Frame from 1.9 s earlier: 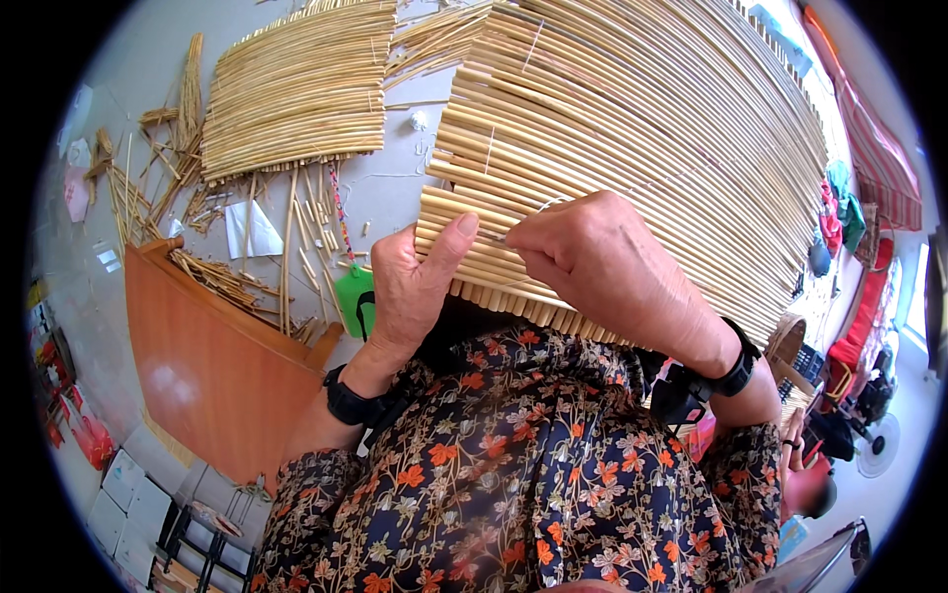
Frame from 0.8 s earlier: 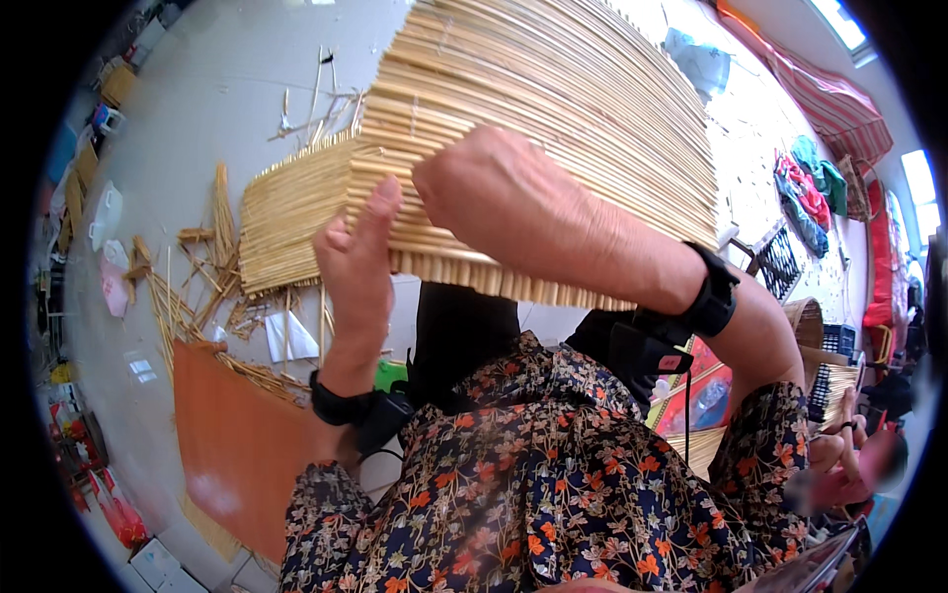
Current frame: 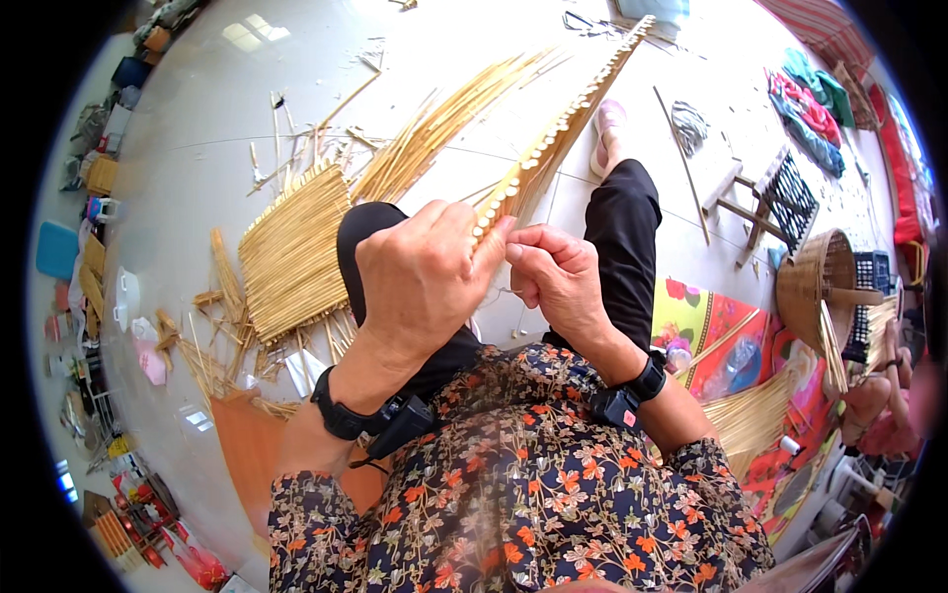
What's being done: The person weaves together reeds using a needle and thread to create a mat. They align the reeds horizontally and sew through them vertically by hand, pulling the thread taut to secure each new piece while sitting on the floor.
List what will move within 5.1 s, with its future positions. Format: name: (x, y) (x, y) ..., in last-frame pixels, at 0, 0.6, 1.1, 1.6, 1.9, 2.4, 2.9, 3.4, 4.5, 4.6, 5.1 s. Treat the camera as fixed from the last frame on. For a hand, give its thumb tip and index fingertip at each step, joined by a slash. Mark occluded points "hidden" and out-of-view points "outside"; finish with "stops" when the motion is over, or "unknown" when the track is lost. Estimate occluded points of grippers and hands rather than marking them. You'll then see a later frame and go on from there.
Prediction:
double-layer reed mat: (555, 148) (612, 196) (612, 206) (611, 208) (609, 209) (609, 211) (609, 206) (608, 199) (606, 209) stops
left hand: (504, 224)/(467, 231) (575, 296)/(582, 266) (598, 312)/(609, 297) (615, 318)/(618, 309) (615, 317)/(616, 312) (606, 328)/(619, 299) (608, 312)/(613, 284) (602, 295)/(602, 277) (599, 315)/(609, 296) (598, 316)/(608, 297) (592, 315)/(601, 296)
right hand: (512, 246)/(500, 247) (629, 274)/(618, 271) (656, 300)/(634, 282) (663, 299)/(649, 273) (663, 302)/(650, 276) (661, 305)/(648, 282) (661, 307)/(648, 288) (658, 307)/(646, 292) (634, 338)/(634, 324) (638, 339)/(637, 325) (671, 315)/(668, 311)

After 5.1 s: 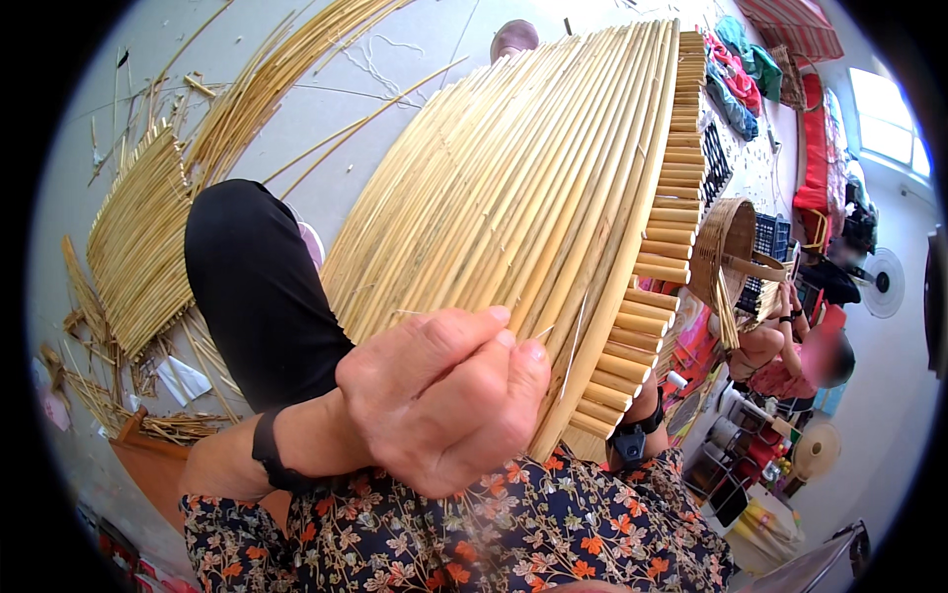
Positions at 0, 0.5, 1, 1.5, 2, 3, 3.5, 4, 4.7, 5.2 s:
double-layer reed mat: (526, 219) (522, 218) (532, 217) (529, 206) (525, 195) (294, 144) (373, 166) (359, 257) (373, 296) (375, 296)
needle with white thread: hidden hidden hidden hidden (500, 292) hidden hidden (348, 268) (373, 285) (374, 287)
left hand: (509, 358)/(529, 354) (517, 355)/(536, 354) (524, 360)/(533, 358) (515, 356)/(526, 347) (492, 345)/(503, 327) (255, 270)/(208, 240) (268, 262)/(238, 232) (341, 431)/(355, 444) (391, 445)/(420, 450) (394, 447)/(425, 452)
right hand: (592, 330)/(591, 328) (576, 343)/(572, 320) (573, 350)/(565, 324) (560, 342)/(560, 323) (555, 323)/(567, 249) (406, 185)/(397, 178) (513, 179)/(500, 177) (561, 217)/(533, 211) (452, 364)/(431, 333) (435, 394)/(420, 336)

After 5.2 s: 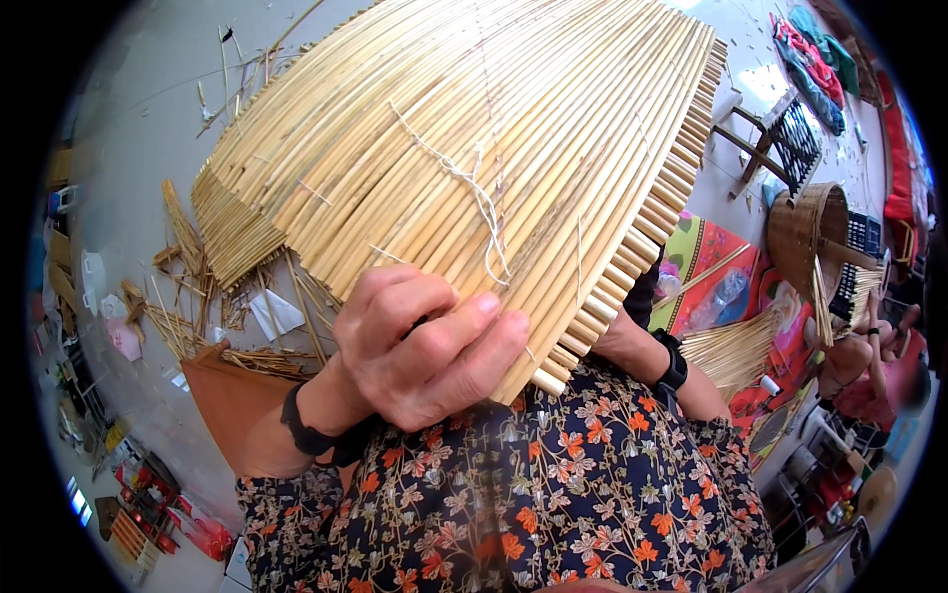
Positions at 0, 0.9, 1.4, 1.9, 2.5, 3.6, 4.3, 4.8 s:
double-layer reed mat: (486, 163) (482, 156) (480, 159) (482, 154) (495, 141) (547, 122) (509, 135) (493, 112)
needle with white thread: (483, 200) (505, 274) hidden hidden hidden (565, 296) (573, 278) (578, 268)
left hand: (483, 333)/(516, 325) (483, 326)/(511, 322) (483, 332)/(511, 327) (486, 325)/(515, 321) (488, 318)/(516, 294) (494, 255)/(537, 217) (476, 302)/(518, 280) (463, 238)/(485, 209)
right hand: (532, 311)/(524, 255) (556, 265)/(530, 233) (565, 285)/(540, 246) (547, 285)/(527, 247) (547, 286)/(520, 240) (590, 293)/(586, 298) (577, 292)/(575, 305) (614, 265)/(608, 267)

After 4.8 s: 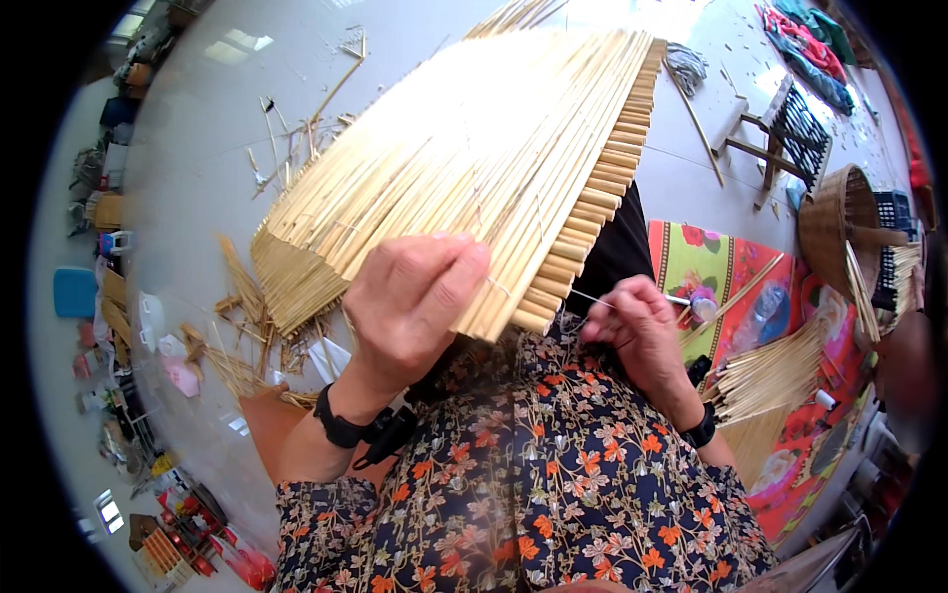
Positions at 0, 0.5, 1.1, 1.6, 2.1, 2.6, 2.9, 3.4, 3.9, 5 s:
double-layer reed mat: (474, 170) (459, 78) (428, 28) (429, 26) (424, 26) (429, 32) (461, 70) (518, 194) (509, 192) (510, 206)
needle with white thread: (590, 296) (419, 173) (393, 54) (368, 61) (366, 66) (372, 72) (426, 162) hidden hidden hidden
left hand: (466, 275)/(477, 249) (376, 114)/(358, 88) (350, 69)/(333, 40) (347, 68)/(335, 44) (342, 73)/(328, 48) (351, 82)/(337, 56) (385, 146)/(366, 116) (511, 351)/(524, 332) (518, 364)/(547, 364) (507, 368)/(517, 374)
right hand: (624, 290)/(618, 293) (571, 149)/(560, 141) (408, 60)/(416, 69) (395, 70)/(381, 70) (390, 79)/(371, 65) (393, 83)/(374, 74) (437, 150)/(414, 138) (559, 318)/(542, 286) (560, 342)/(548, 304) (551, 347)/(537, 307)

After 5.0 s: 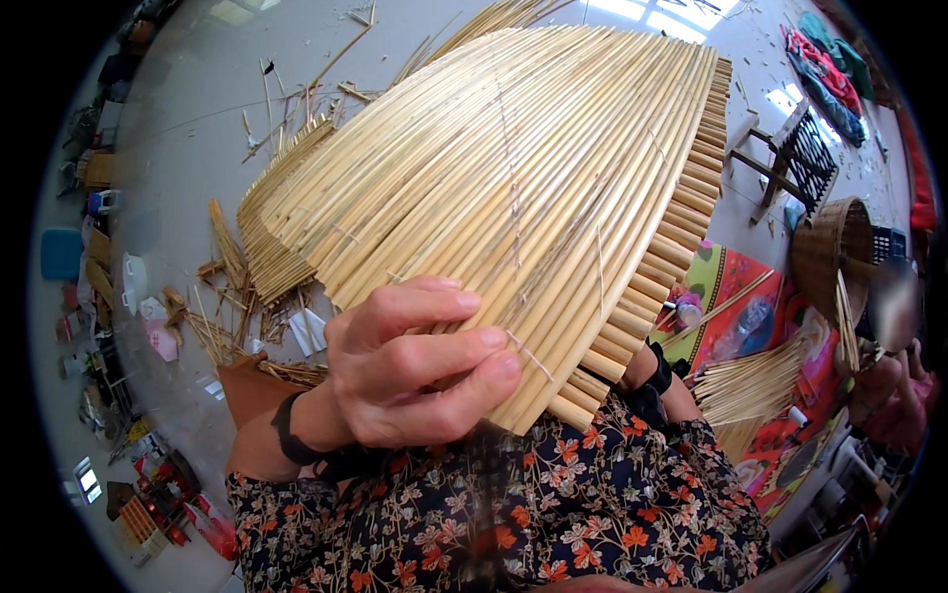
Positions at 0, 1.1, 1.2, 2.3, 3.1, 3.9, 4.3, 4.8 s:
double-layer reed mat: (515, 200) (506, 200) (503, 200) (429, 21) (416, 12) (458, 60) (477, 175) (471, 188)
needle with white thread: hidden hidden hidden (313, 158) (309, 140) (411, 246) hidden hidden
left hand: (495, 362)/(506, 371) (487, 361)/(495, 355) (483, 357)/(494, 355) (259, 151)/(186, 165) (249, 143)/(183, 150) (370, 219)/(278, 220) (455, 327)/(481, 324) (454, 334)/(473, 338)
right hand: (535, 338)/(525, 297) (507, 336)/(496, 296) (507, 336)/(496, 297) (358, 184)/(326, 161) (352, 171)/(318, 140) (427, 217)/(386, 196) (522, 296)/(513, 255) (510, 325)/(497, 286)

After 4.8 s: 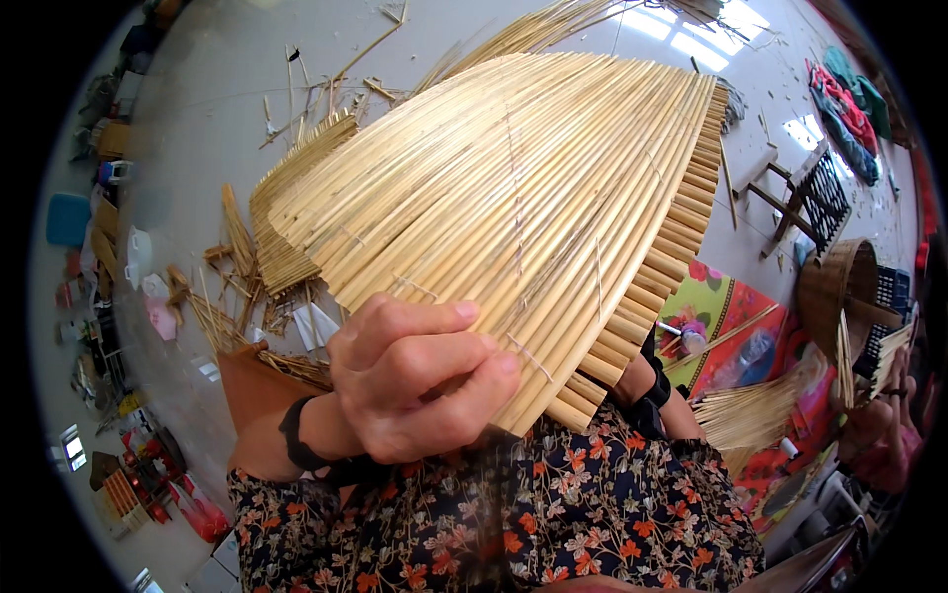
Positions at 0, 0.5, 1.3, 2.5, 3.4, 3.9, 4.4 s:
left hand: (486, 359)/(511, 369) (489, 369)/(503, 370) (499, 373)/(513, 371) (487, 376)/(507, 374) (492, 368)/(508, 371) (494, 381)/(506, 364) (487, 380)/(505, 359)

